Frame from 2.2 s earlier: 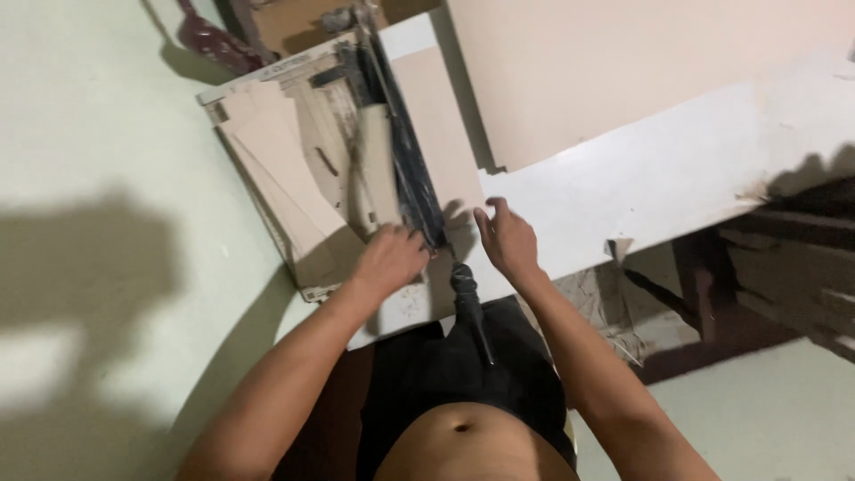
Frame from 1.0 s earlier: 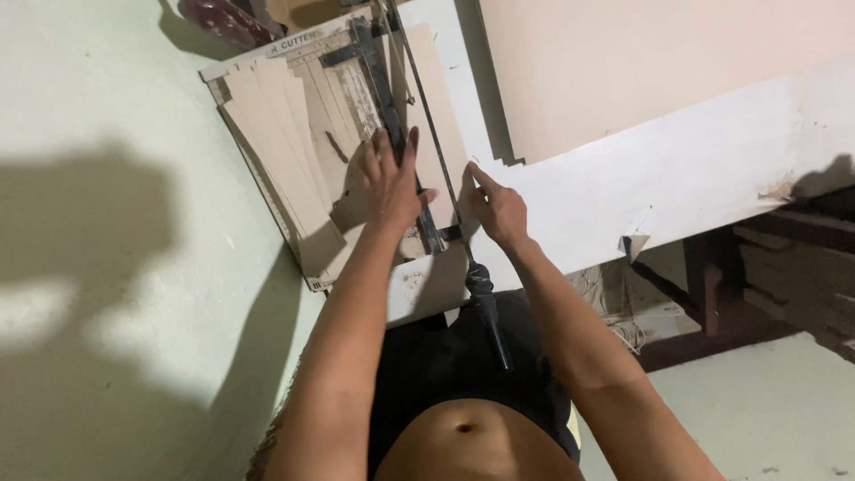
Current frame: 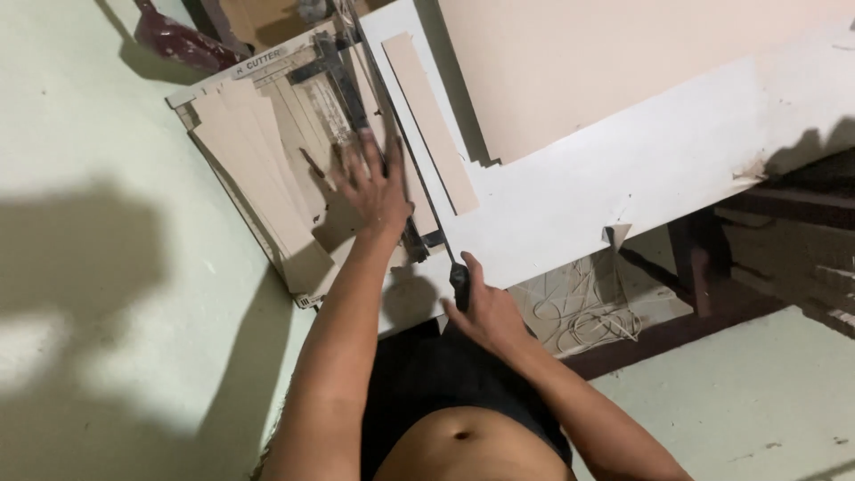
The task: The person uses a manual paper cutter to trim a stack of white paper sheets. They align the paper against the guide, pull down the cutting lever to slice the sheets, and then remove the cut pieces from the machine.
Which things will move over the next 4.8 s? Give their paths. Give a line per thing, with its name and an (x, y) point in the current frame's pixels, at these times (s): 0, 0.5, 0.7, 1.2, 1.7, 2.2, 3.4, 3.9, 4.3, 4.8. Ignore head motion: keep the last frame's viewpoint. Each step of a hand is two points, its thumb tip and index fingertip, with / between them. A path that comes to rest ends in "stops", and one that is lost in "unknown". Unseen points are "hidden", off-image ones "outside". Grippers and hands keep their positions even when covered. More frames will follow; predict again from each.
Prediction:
narrow beige paper piece: (429, 123) (423, 113) (423, 110) (441, 133) (390, 143) (386, 142) (355, 180) (254, 187) hidden hidden
stack of beige paper strips: (256, 176) (256, 176) (257, 170) (243, 162) (257, 176) (257, 176) (257, 176) (255, 192) (259, 167) (256, 158)
black paper clamp bar: (366, 134) (383, 155) (383, 155) (383, 155) (383, 155) (361, 138) (382, 153) stops
beige paper strip: hidden (353, 167) (262, 163) hidden hidden hidden hidden hidden hidden hidden
left hand: (415, 201)/(392, 148) (386, 259)/(391, 259) (327, 254)/(333, 249) (312, 213)/(245, 188) (358, 207)/(332, 163) (412, 205)/(383, 146) (417, 265)/(419, 264) (334, 266)/(340, 260) (326, 224)/(263, 199) (321, 154)/(243, 132)
right hand: (449, 303)/(466, 254) (456, 195)/(468, 183) (456, 187)/(476, 171) (472, 202)/(467, 181) (432, 193)/(423, 183) (439, 193)/(423, 166) (434, 213)/(424, 184) (419, 209)/(417, 186) (477, 254)/(476, 231) (561, 164)/(562, 153)

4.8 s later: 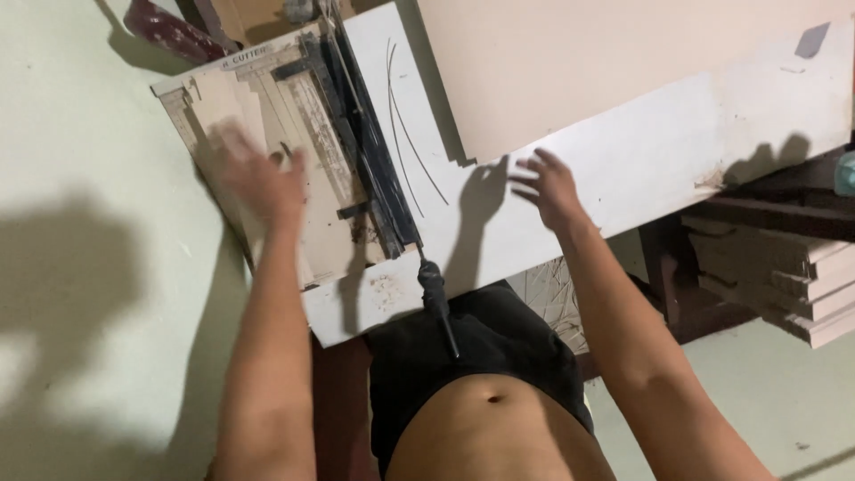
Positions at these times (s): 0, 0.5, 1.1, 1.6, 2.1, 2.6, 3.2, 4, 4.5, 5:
large beige paper sheet: (601, 53) (626, 27) (624, 53) (570, 95) (546, 112) (532, 110) (549, 99) (549, 99) (564, 107) (549, 112)
stack of beige paper strips: (238, 147) (241, 170) stops
black paper clamp bar: (365, 150) (365, 150) (365, 150) (365, 150) (343, 144) (341, 137) (345, 139) (365, 144) (354, 149) (351, 143)
beige paper strip: hidden hidden hidden hidden hidden hidden (367, 133) (279, 176) hidden hidden
left hand: (300, 143)/(224, 117) (490, 123)/(448, 113) (450, 164)/(447, 155) (360, 245)/(354, 236) (363, 180)/(348, 146) (383, 197)/(356, 134) (381, 200)/(358, 134) (314, 243)/(317, 246) (370, 199)/(355, 159) (386, 204)/(361, 138)
right hand: (529, 162)/(532, 154) (537, 124)/(545, 130) (555, 166)/(562, 177) (456, 218)/(455, 232) (451, 217)/(451, 233) (442, 204)/(440, 219) (424, 289)/(429, 246) (507, 186)/(525, 199) (490, 204)/(487, 217) (475, 196)/(473, 214)

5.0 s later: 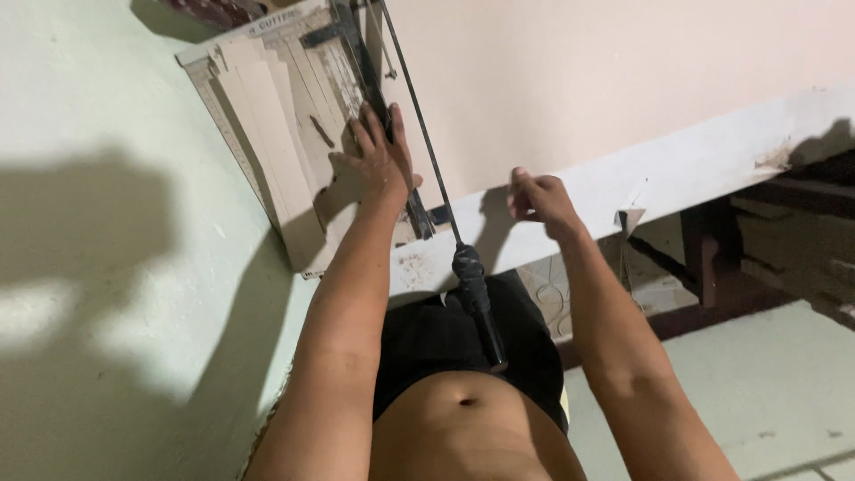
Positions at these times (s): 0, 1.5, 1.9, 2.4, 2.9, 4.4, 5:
cutter lever with black handle: (466, 262) (466, 262) (466, 262) (466, 262) (460, 245) (472, 263) (464, 252)
large beige paper sheet: (608, 80) (633, 80) (625, 79) (604, 80) (606, 67) (605, 70) (613, 58)
black paper clamp bar: (381, 114) (402, 126) (387, 126) (378, 115) (378, 107) (379, 113) (374, 117)
left hand: (417, 181)/(392, 109) (325, 234)/(330, 237) (390, 185)/(390, 161) (424, 183)/(396, 113) stops
right hand: (513, 174)/(510, 193) (562, 186)/(567, 197) (531, 188)/(532, 201) (515, 179)/(512, 186) (462, 272)/(470, 233) (505, 179)/(505, 201) (462, 280)/(471, 233)

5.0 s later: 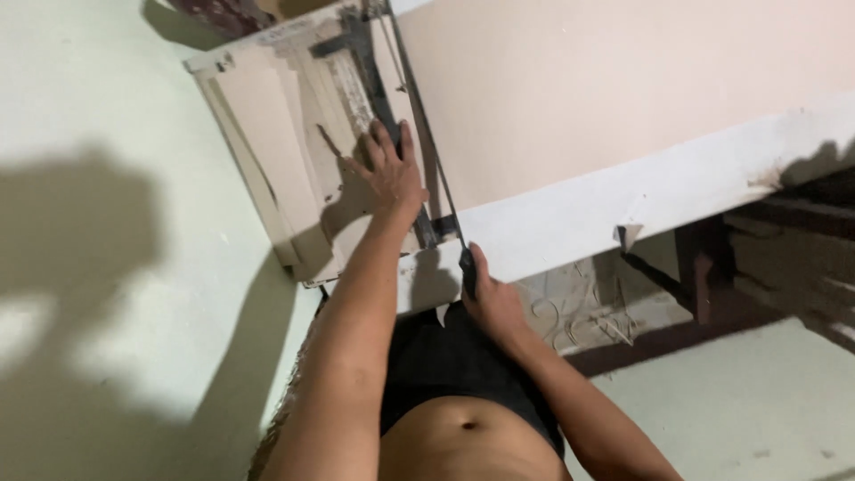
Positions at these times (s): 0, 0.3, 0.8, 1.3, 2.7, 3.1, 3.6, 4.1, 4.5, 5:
cutter lever with black handle: (468, 262) (467, 249) (477, 277) (475, 271) stops
large beige paper sheet: (608, 83) (608, 83) (608, 83) (608, 83) (638, 83) (626, 82) (618, 86) (630, 78) stops
black paper clamp bar: (387, 127) (389, 122) (421, 134) (421, 134) (421, 134) (421, 134) (402, 119) (398, 112) (395, 110) (408, 127)
beige paper strip: hidden (407, 96) (405, 142) (277, 136) hidden hidden hidden hidden hidden hidden
left hand: (427, 193)/(404, 126) (426, 192)/(406, 125) (457, 228)/(451, 227) (339, 233)/(330, 211) (288, 177)/(245, 176) (339, 204)/(278, 177) (437, 190)/(414, 124) (432, 195)/(408, 119) (430, 194)/(409, 123) (434, 207)/(449, 197)
right hand: (466, 289)/(476, 243) (468, 280)/(476, 240) (481, 325)/(488, 261) (518, 253)/(520, 223) (543, 183)/(542, 193) (540, 182)/(539, 193) (540, 181)/(535, 193) (472, 272)/(491, 223) (464, 298)/(478, 246) (491, 182)/(484, 171)

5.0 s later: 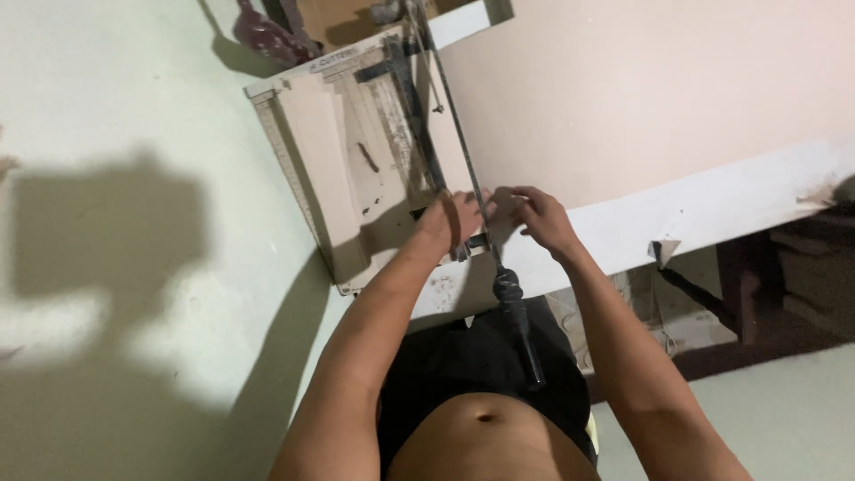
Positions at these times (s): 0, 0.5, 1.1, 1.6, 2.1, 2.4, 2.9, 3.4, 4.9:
large beige paper sheet: (641, 100) (641, 100) (641, 100) (672, 119) (645, 112) (662, 105) (662, 105) (678, 118) (657, 118)
stack of beige paper strips: (321, 167) (321, 167) (326, 145) (339, 162) stops
black paper clamp bar: (425, 144) (425, 144) (425, 144) (425, 144) (431, 139) (435, 135) (460, 148) stops
beige paper strip: (448, 140) (404, 165) (318, 136) hidden hidden hidden hidden hidden hidden
beige paper strip: hidden hidden hidden hidden hidden hidden (439, 133) (332, 154) hidden
left hand: (463, 224)/(477, 215) (454, 255)/(451, 261) (391, 227)/(378, 184) (390, 204)/(365, 156) (458, 206)/(437, 140) (458, 206)/(440, 138) (472, 207)/(468, 190) (388, 245)/(399, 221) (484, 223)/(478, 216)
right hand: (519, 201)/(512, 191) (478, 219)/(459, 206) (589, 197)/(599, 203) (565, 218)/(559, 228) (541, 204)/(542, 227) (486, 314)/(508, 262) (524, 289)/(525, 258) (596, 209)/(600, 219) (550, 269)/(537, 256)

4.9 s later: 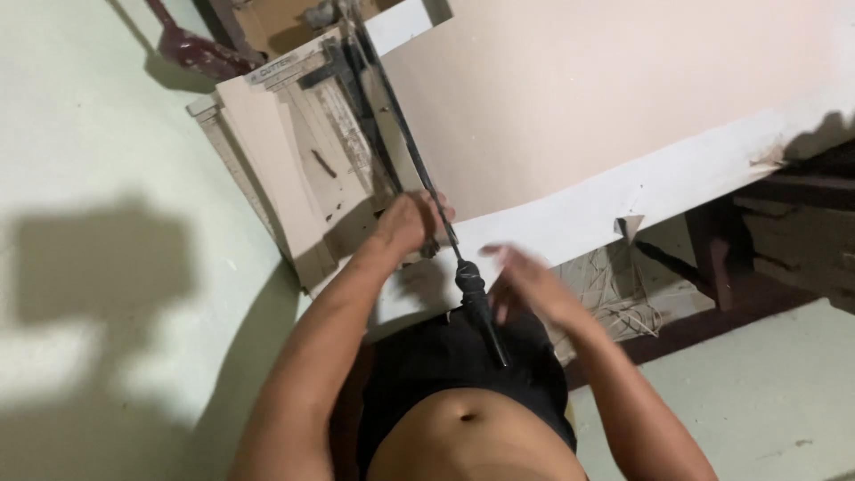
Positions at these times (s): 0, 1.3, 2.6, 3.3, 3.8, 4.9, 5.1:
cutter lever with black handle: (468, 275) (466, 270) (473, 277) (467, 253) (475, 274) stops
large beige paper sheet: (601, 96) (601, 96) (574, 81) (578, 77) (578, 77) (566, 84) (563, 86)
beige paper strip: hidden hidden hidden (393, 116) (394, 150) hidden hidden
left hand: (442, 216)/(436, 210) (421, 204)/(391, 139) (425, 203)/(396, 143) (422, 205)/(395, 140) (428, 236)/(430, 226) (388, 187)/(365, 144) (432, 203)/(396, 140)
right hand: (500, 255)/(491, 244) (459, 296)/(470, 252) (510, 189)/(504, 205) (467, 277)/(472, 242) (494, 278)/(492, 246) (526, 183)/(526, 199) (524, 181)/(520, 197)

